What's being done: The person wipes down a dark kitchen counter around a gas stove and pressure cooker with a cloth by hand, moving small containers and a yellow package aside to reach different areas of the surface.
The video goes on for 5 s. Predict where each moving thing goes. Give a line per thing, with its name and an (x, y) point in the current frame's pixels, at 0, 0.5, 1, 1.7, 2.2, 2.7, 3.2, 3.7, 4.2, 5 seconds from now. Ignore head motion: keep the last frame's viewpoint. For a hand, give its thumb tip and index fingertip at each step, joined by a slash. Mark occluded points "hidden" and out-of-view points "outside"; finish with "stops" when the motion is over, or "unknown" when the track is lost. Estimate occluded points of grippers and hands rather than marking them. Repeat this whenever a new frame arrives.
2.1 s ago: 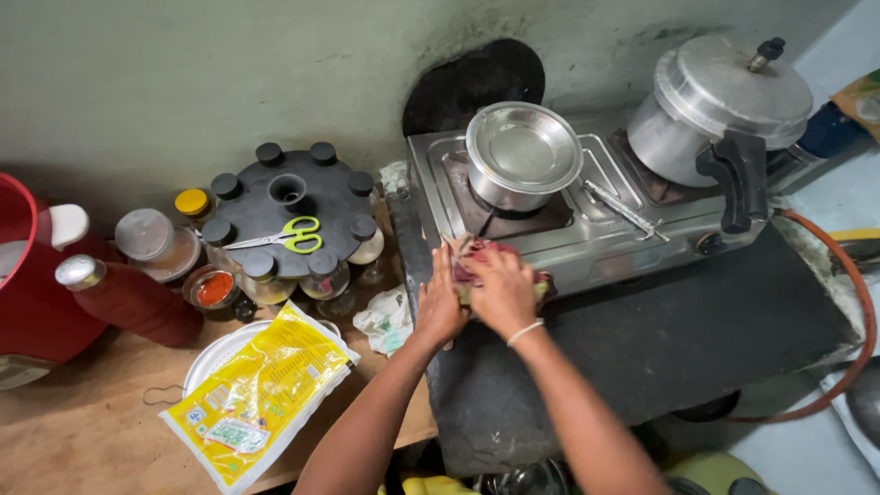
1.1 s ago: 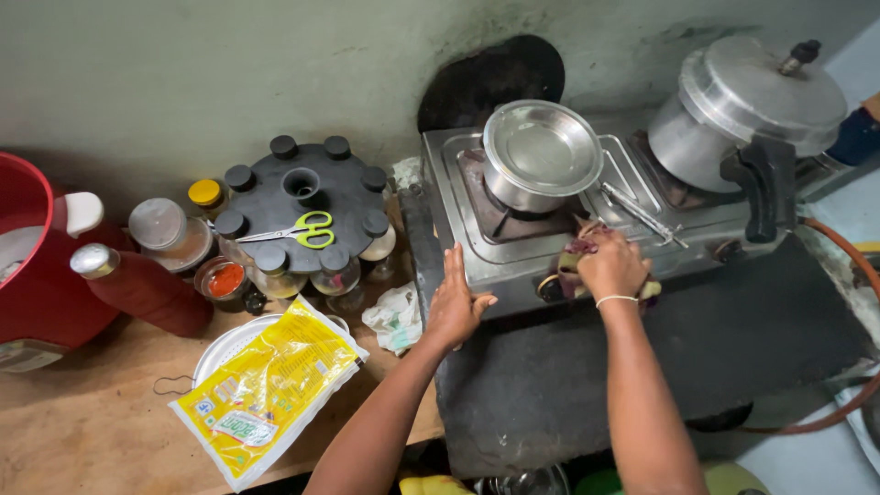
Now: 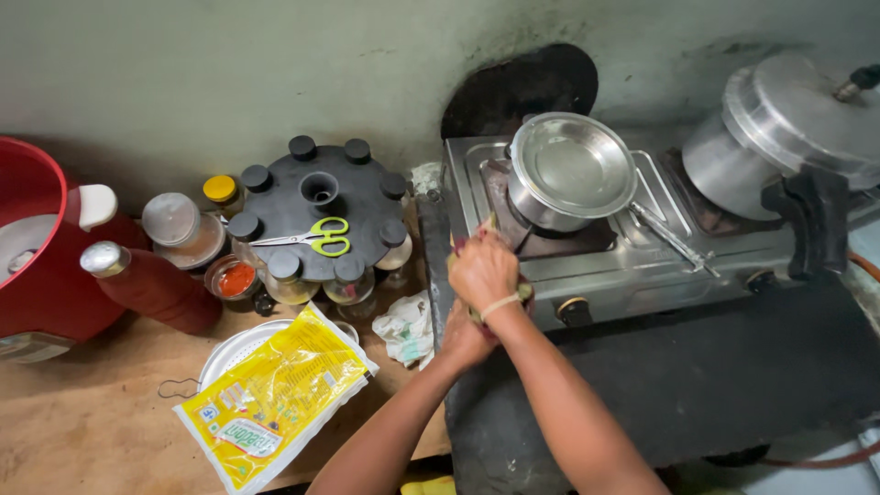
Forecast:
maroon patterned cloth: (487, 269) (474, 250) (475, 237) (473, 234) (584, 312) (511, 295) (591, 301) (618, 303) (532, 312) (567, 309)
left hand: (506, 328)/(485, 293) (502, 326)/(490, 302) (511, 328)/(465, 278) (507, 324)/(468, 278) (511, 327)/(465, 274) (500, 323)/(484, 274) (513, 325)/(467, 271) stops
right hand: (456, 252)/(472, 248) (460, 247)/(475, 226) (458, 222)/(469, 212) (456, 220)/(468, 211) (586, 293)/(587, 269) (494, 293)/(510, 274) (575, 271)/(586, 266) (608, 268)/(636, 265) (516, 294)/(520, 276) (550, 284)/(558, 268)

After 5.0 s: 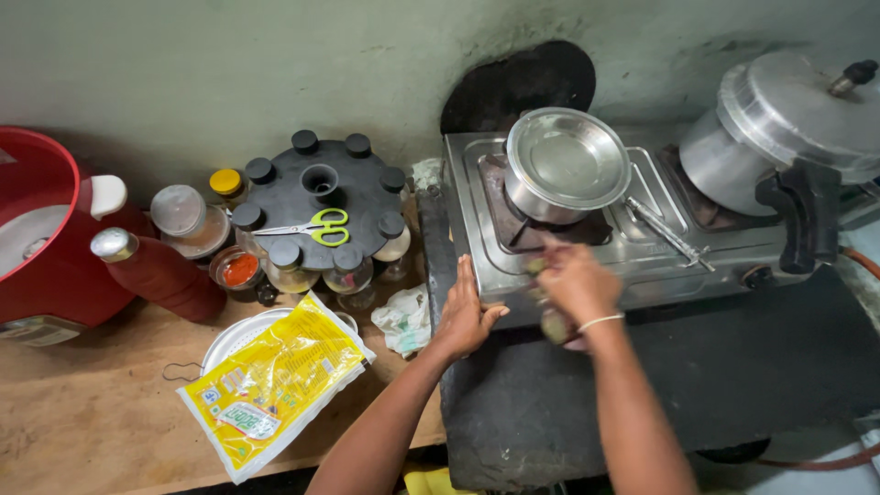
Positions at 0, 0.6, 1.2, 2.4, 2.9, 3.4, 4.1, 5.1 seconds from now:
maroon patterned cloth: (560, 294) (495, 282) (505, 292) (557, 345) (566, 407) (564, 405) (579, 286) (642, 379)
flat wooden spatula: hidden hidden hidden (464, 324) (464, 324) (464, 324) (467, 316) (461, 302)
left hand: (504, 311)/(460, 259) (491, 312)/(471, 268) (495, 310)/(461, 257) (487, 298)/(457, 255) (486, 253)/(460, 213) (489, 249)/(456, 216) (463, 294)/(469, 287) (472, 372)/(470, 333)
right hand: (543, 270)/(551, 255) (476, 255)/(487, 250) (489, 272)/(491, 259) (540, 320)/(543, 299) (554, 374)/(560, 359) (550, 374)/(554, 353) (567, 258)/(588, 258) (662, 352)/(679, 342)

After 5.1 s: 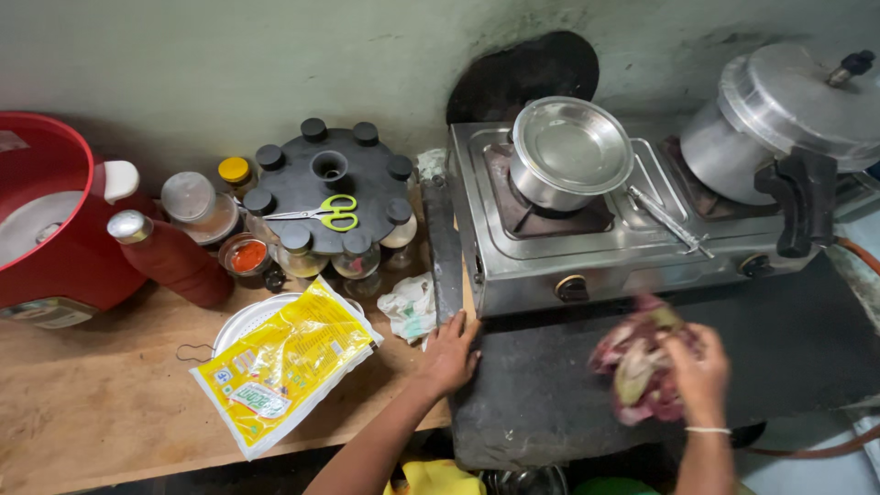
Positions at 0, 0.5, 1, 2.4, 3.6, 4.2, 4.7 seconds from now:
maroon patterned cloth: (642, 363) (572, 360) (456, 323) (666, 356) (675, 328) (621, 323) hidden
flat wooden spatula: (466, 289) (450, 272) (447, 245) (463, 288) (463, 288) (463, 288) (446, 257)
left hand: (477, 356)/(475, 319) (446, 328)/(451, 314) (432, 279)/(441, 277) (481, 365)/(448, 312) (489, 395)/(452, 313) (469, 338)/(461, 320) (439, 301)/(435, 287)
right hand: (663, 336)/(679, 327) (529, 381)/(561, 347) (421, 339)/(433, 303) (608, 336)/(664, 331) (592, 331)/(639, 324) (600, 332)/(640, 330) (538, 290)/(566, 280)

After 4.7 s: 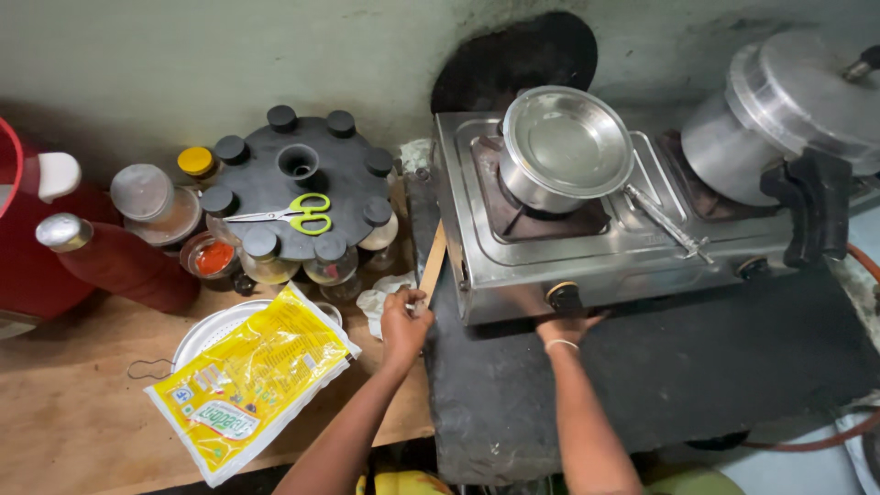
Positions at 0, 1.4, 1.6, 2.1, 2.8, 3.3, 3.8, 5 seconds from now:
maroon patterned cloth: hidden (526, 327) (530, 372) (597, 372) (574, 351) (429, 373) (440, 348) (491, 485)
flat wooden spatula: (433, 261) (443, 273) (455, 302) (455, 315) (437, 278) (436, 273) (437, 278) (457, 306)
left hand: (426, 311)/(421, 295) (438, 312)/(434, 298) (446, 320)/(445, 306) (450, 360)/(447, 318) (432, 305)/(435, 302) (419, 304)/(420, 294) (422, 309)/(420, 296) (438, 360)/(436, 329)
right hand: (531, 296)/(559, 285) (516, 364)/(519, 345) (524, 442)/(522, 442) (613, 333)/(635, 324) (552, 334)/(572, 327) (429, 384)/(438, 347) (429, 366)/(429, 338) (512, 456)/(504, 427)

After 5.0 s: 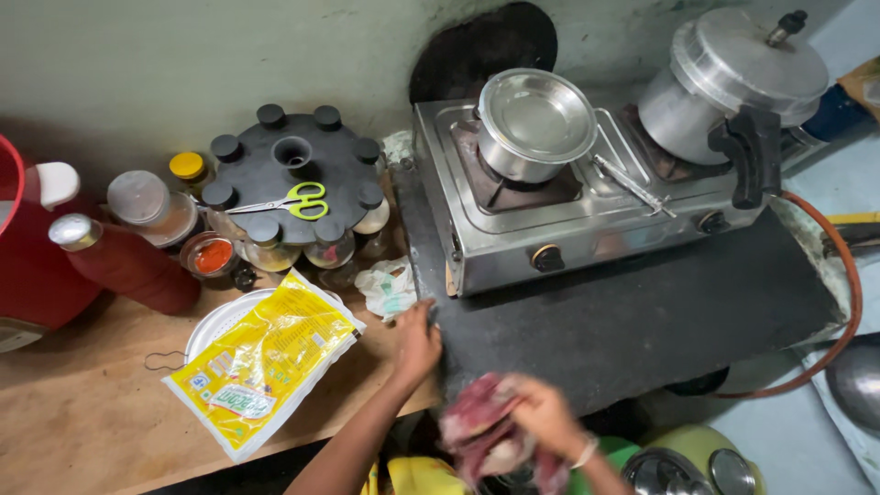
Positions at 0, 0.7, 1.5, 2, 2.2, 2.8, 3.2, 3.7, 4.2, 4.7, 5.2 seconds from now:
maroon patterned cloth: (495, 432) (536, 344) (582, 331) (503, 368) (532, 365) (523, 371) (628, 364) (538, 369) (574, 334) (682, 332) (650, 332)
left hand: (436, 326)/(432, 299) (473, 344)/(438, 311) (476, 346)/(441, 311) (460, 338)/(432, 314) (460, 337)/(433, 314) (465, 343)/(431, 321) (476, 347)/(439, 328) (477, 346)/(439, 327) stops
right hand: (511, 404)/(502, 380) (488, 364)/(510, 334) (543, 317)/(566, 293) (493, 415)/(498, 383) (559, 380)/(559, 360) (505, 387)/(501, 359) (668, 328)/(666, 310) (506, 399)/(501, 362) (538, 303)/(557, 283) (662, 319)/(667, 297) (603, 336)/(626, 304)

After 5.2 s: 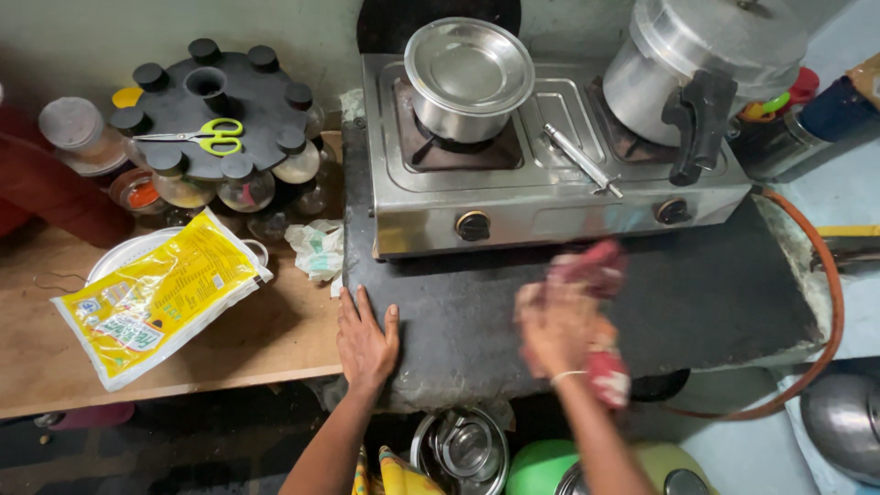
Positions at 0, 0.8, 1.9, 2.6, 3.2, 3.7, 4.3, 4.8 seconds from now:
maroon patterned cloth: (580, 319) (513, 317) (450, 344) (485, 330) (590, 336) (444, 339) (664, 319) (436, 334)
right hand: (532, 318)/(561, 287) (488, 380)/(496, 334) (457, 412)/(441, 381) (456, 310)/(475, 295) (598, 306)/(615, 293) (413, 350)/(420, 312) (637, 310)/(676, 298) (417, 354)/(415, 328)

